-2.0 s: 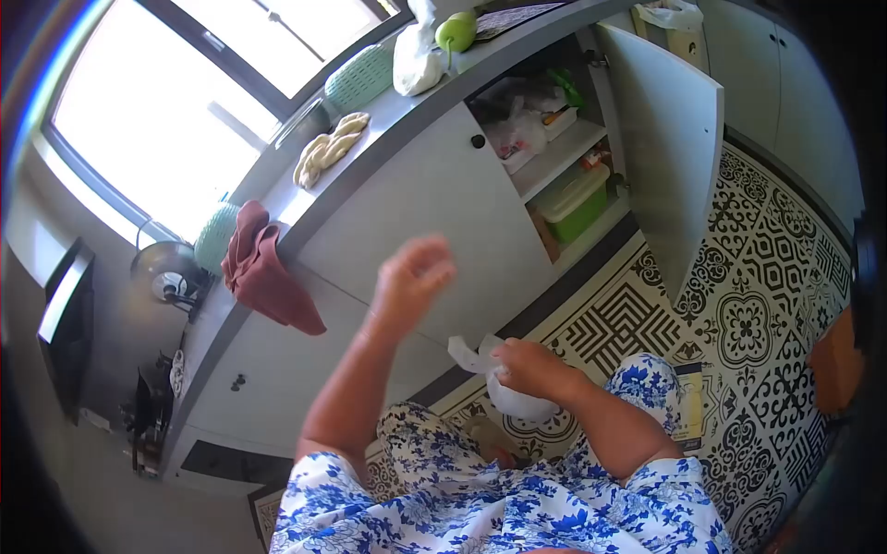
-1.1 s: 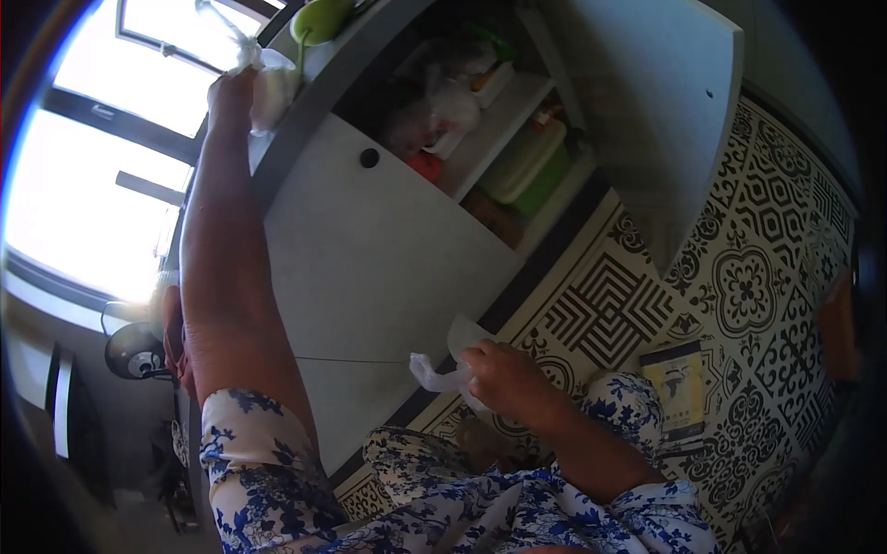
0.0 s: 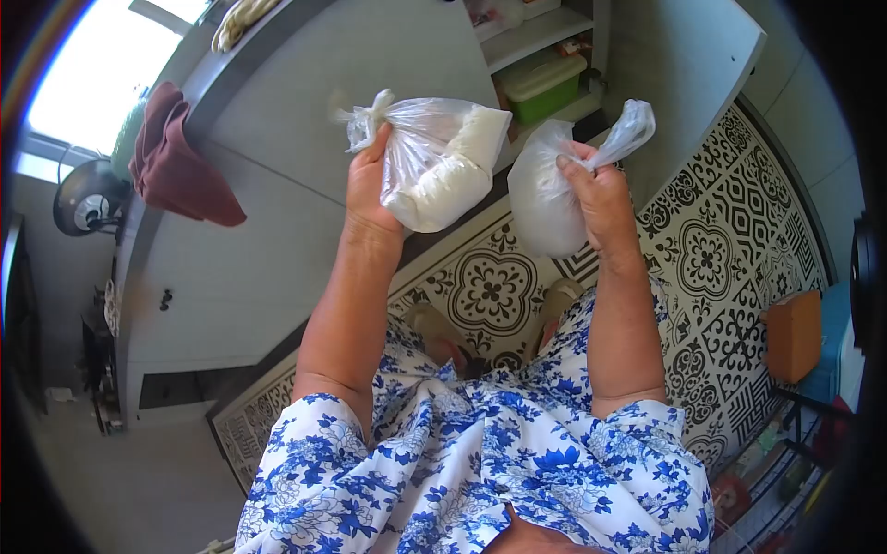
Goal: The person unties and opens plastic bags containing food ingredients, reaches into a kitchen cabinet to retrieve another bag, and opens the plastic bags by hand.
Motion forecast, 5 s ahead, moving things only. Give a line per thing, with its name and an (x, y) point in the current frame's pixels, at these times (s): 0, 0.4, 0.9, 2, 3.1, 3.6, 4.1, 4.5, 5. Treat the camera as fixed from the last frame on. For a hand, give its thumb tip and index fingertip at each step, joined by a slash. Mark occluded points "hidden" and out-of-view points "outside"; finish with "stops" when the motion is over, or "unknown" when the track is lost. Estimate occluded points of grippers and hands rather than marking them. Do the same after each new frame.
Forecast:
translucent white plastic bag of food: (550, 197) (525, 206) (513, 223) (498, 260) (528, 220) (520, 214) (510, 228) (467, 290) (467, 292)
knotted clear bag of white flour: (437, 163) (427, 194) (479, 228) (460, 212) (441, 232) (425, 260) (437, 271) (432, 246) (431, 236)
left hand: (385, 125)/(408, 108) (381, 166)/(403, 146) (473, 197)/(479, 179) (493, 226)/(480, 185) (494, 240)/(470, 204) (495, 232)/(480, 208) (484, 236)/(472, 218) (463, 242)/(455, 230) (452, 227)/(445, 217)
right hand: (562, 160)/(557, 147) (552, 159)/(541, 150) (508, 186)/(504, 172) (476, 200)/(476, 192) (459, 240)/(471, 212) (452, 244)/(459, 208) (451, 253)/(447, 222) (456, 275)/(453, 199) (452, 273)/(450, 202)

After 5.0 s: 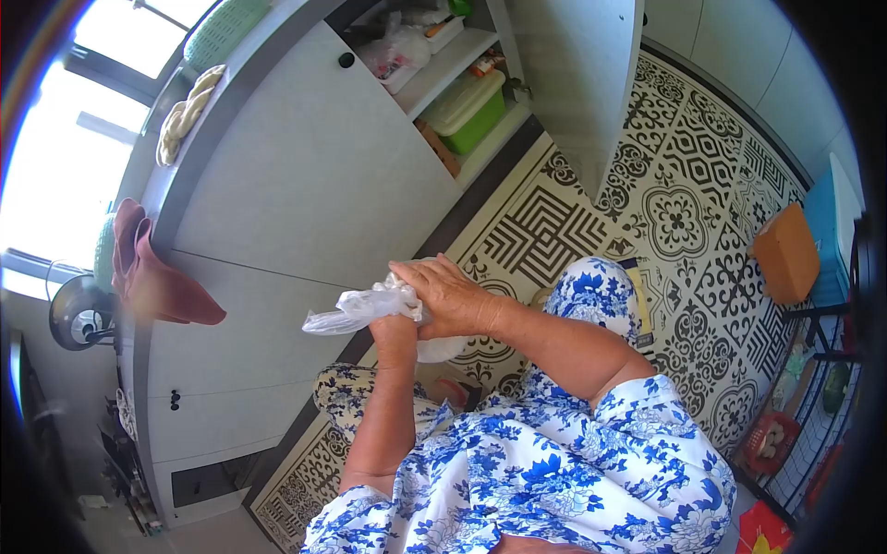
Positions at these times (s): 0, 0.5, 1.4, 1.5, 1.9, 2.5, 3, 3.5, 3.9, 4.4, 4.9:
translucent white plastic bag of food: (437, 343) (446, 320) (449, 186) (455, 176) (451, 182) (477, 182) (478, 190) (474, 193) (475, 204) (484, 219) (489, 236)
knotted clear bag of white flour: (392, 299) (412, 285) (442, 235) (448, 223) (457, 230) (443, 209) (439, 218) (436, 224) (434, 236) (431, 246) (424, 270)
plastic bag with red print: (398, 53) (398, 53) (398, 53) (398, 53) (405, 38) (403, 43) (391, 31) (375, 43) (385, 54) (400, 50) (485, 150)
left hand: (407, 287)/(399, 279) (427, 279)/(416, 273) (260, 85)/(234, 45) (306, 75)/(307, 30) (407, 55)/(388, 31) (382, 36)/(377, 33) (358, 8)/(351, 9) outside (347, 2)/outside (366, 3)/outside (451, 127)/(452, 114)
right hand: (418, 331)/(397, 267) (411, 281)/(413, 254) (455, 208)/(457, 179) (458, 198)/(465, 169) (463, 209)/(473, 183) (459, 219)/(458, 189) (454, 227)/(455, 201) (452, 233)/(452, 206) (457, 243)/(452, 213) (444, 247)/(447, 229) (440, 264)/(443, 255)

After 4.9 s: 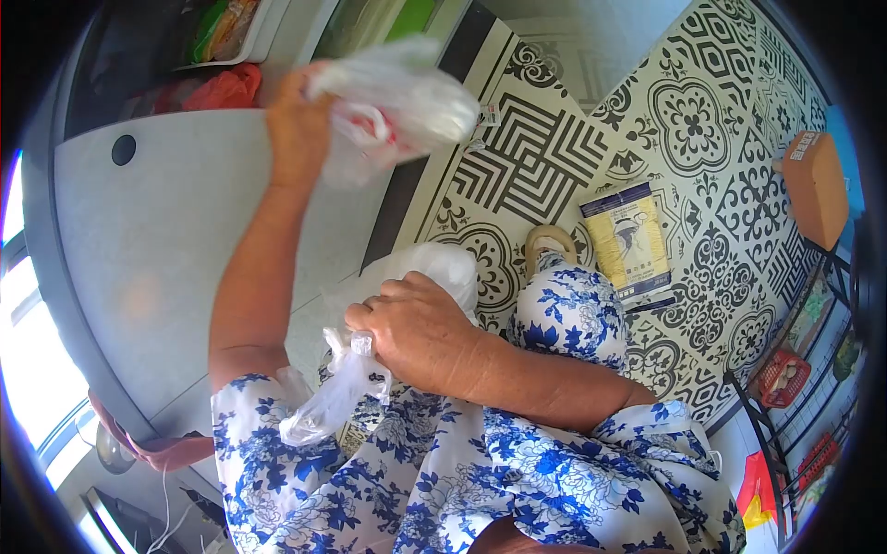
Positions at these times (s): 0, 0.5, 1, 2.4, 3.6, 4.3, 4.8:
translucent white plastic bag of food: (430, 270) (431, 274) (438, 275) (394, 277) (400, 204) (418, 270) (426, 263)
knotted clear bag of white flour: (353, 367) (354, 361) (358, 363) (370, 335) (430, 281) (391, 335) (398, 320)
plastic bag with red print: (395, 111) (440, 203) (427, 213) (440, 232) stops
left hand: (333, 89)/(327, 69) (407, 198)/(402, 189) (381, 209)/(389, 204) (371, 241)/(378, 231) (372, 287)/(331, 232) (410, 297)/(366, 234) (411, 285)/(407, 274)
right hand: (372, 342)/(371, 332) (377, 344)/(372, 332) (376, 341)/(375, 331) (389, 337)/(376, 323) (440, 228)/(430, 199) (391, 331)/(380, 315) (396, 309)/(366, 297)

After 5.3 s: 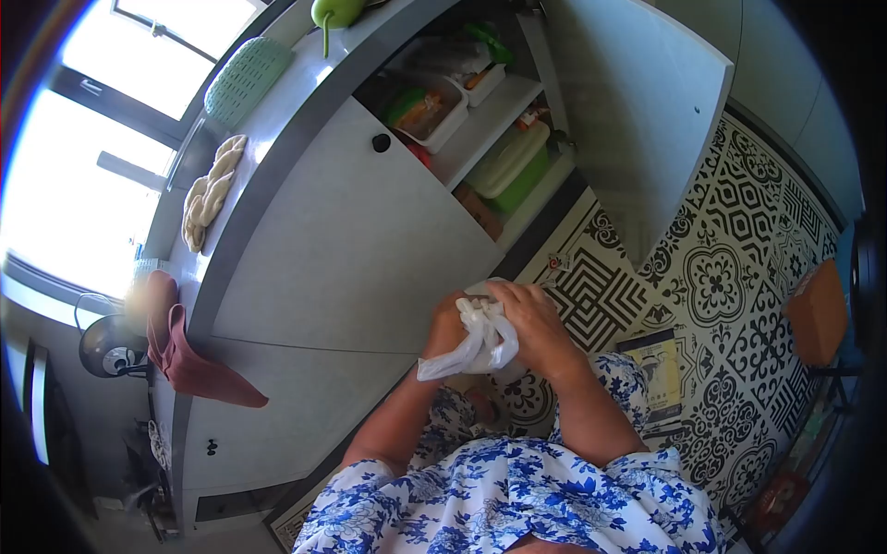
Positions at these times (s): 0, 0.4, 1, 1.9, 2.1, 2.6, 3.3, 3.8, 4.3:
translucent white plastic bag of food: (499, 346) (485, 333) (491, 295) (543, 142) (483, 86) (403, 82) (403, 89) (392, 86) (392, 86)
knotted clear bag of white flour: (482, 339) (480, 353) (489, 335) (537, 181) (477, 114) hidden hidden hidden hidden
left hand: (490, 321)/(484, 308) (491, 323)/(493, 285) (469, 318)/(465, 254) (260, 222)/(252, 147) (258, 237)/(240, 162) (278, 245)/(226, 176) (272, 258)/(209, 200) (272, 246)/(215, 187) (264, 259)/(207, 202)
right hand: (500, 324)/(494, 285) (497, 332)/(498, 311) (507, 312)/(505, 301) (559, 162)/(557, 164) (493, 90)/(489, 93) (397, 61)/(399, 53) (428, 77)/(430, 74) (438, 139)/(440, 129) (436, 109)/(439, 110)

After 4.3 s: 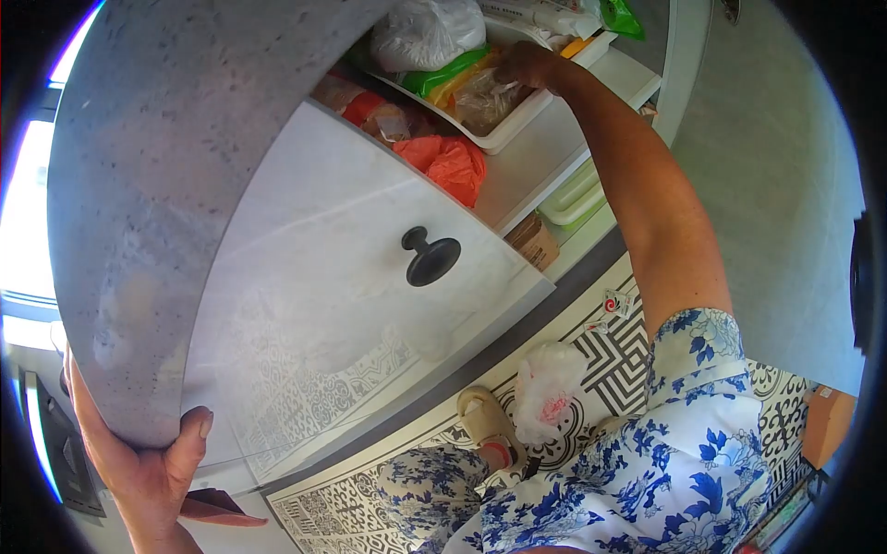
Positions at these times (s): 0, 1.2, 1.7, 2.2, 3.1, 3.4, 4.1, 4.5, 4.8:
small clear bag of beige powder: (485, 98) (492, 83) (493, 82) (487, 90) hidden hidden hidden hidden hidden
small sachet with red logo: (615, 303) (615, 303) (615, 303) (615, 303) (615, 303) (635, 298) (636, 304) (641, 311) (628, 325)
right hand: (493, 78)/(496, 78) (504, 68)/(505, 61) (502, 67)/(503, 62) (491, 77)/(499, 66) (636, 312)/(642, 297) (635, 310)/(637, 287) (640, 302)/(633, 296) (644, 301)/(638, 296) (631, 323)/(633, 319)

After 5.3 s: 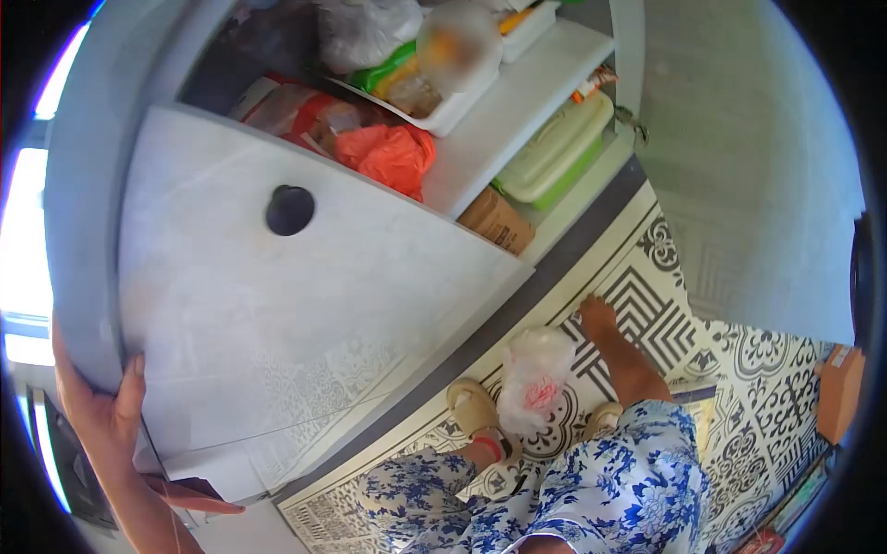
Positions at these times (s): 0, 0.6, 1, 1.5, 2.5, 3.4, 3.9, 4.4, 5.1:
small clear bag of beige powder: (413, 94) (413, 94) (413, 94) (409, 91) (417, 49) (449, 49) (559, 138) (577, 482) outside
small sachet with red logo: (593, 269) (590, 190) (444, 29) (461, 44) (461, 44) (461, 44) (461, 44) hidden hidden
small white sachet: (578, 273) (575, 195) hidden hidden hidden hidden hidden hidden hidden
left hand: (122, 353)/(63, 303) (133, 372)/(70, 302) (139, 386)/(63, 316) (139, 382)/(64, 313) (138, 377)/(59, 315) (138, 364)/(68, 297) (134, 344)/(71, 266) (410, 504)/(412, 418) outside/(582, 528)
right hand: (587, 317)/(586, 310) (587, 196)/(589, 175) (439, 28)/(449, 4) (420, 109)/(424, 84) (414, 33)/(425, 29) (466, 17)/(456, 19) (590, 99)/(560, 86) (611, 496)/(617, 447) outside

